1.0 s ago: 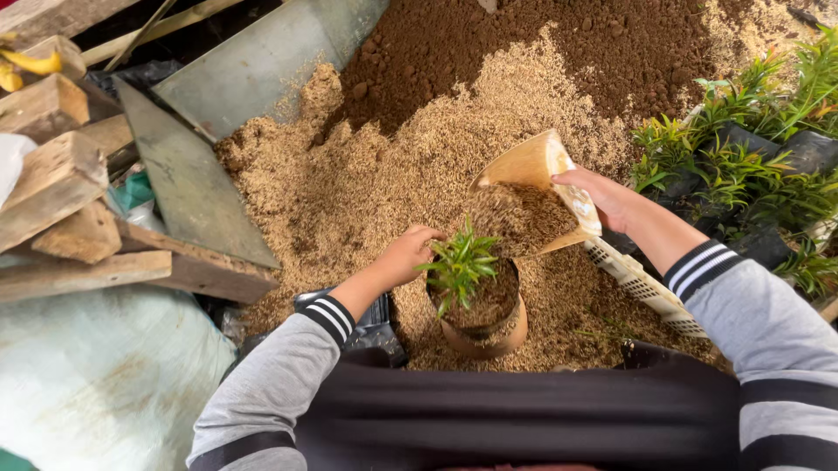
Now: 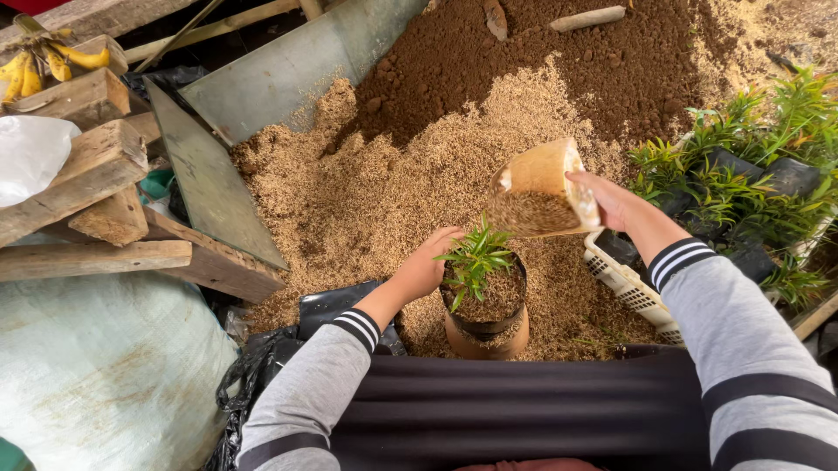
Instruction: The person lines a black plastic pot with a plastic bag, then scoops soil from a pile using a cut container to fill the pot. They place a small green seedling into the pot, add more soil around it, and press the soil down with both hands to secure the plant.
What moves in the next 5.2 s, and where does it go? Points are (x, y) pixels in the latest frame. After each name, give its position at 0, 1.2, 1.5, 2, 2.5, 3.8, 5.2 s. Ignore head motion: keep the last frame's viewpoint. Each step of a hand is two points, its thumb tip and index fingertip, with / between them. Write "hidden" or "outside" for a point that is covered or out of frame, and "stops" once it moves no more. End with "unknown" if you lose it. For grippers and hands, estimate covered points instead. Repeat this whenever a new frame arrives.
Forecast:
tan cut-container scoop: (545, 191) (532, 221) stops
left hand: (439, 259)/(465, 234) (447, 325)/(462, 285) (475, 301)/(474, 271) (491, 348)/(481, 301) (471, 291)/(473, 259) (447, 272)/(436, 291) (474, 310)/(472, 277)
right hand: (567, 175)/(563, 190) (532, 300)/(498, 279) (519, 309)/(493, 306) (520, 282)/(498, 269) (515, 270)/(492, 258) (520, 265)/(535, 268) (526, 308)/(489, 289)

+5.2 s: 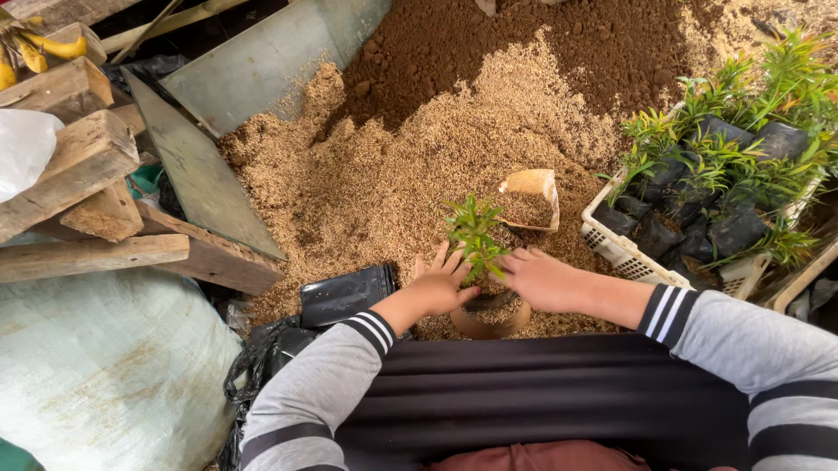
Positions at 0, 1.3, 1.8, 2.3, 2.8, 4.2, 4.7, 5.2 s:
left hand: (476, 290)/(472, 257) (448, 245)/(441, 257) (450, 263)/(448, 283) (445, 254)/(433, 284) (447, 266)/(441, 285) (491, 325)/(477, 276) (476, 286)/(468, 264) (458, 286)/(467, 265)
right hand: (528, 285)/(489, 268) (518, 258)/(533, 274) (523, 241)/(536, 243) (513, 255)/(531, 266) (533, 247)/(542, 251) (501, 277)/(487, 273) (518, 268)/(497, 254) (486, 266)/(471, 258)

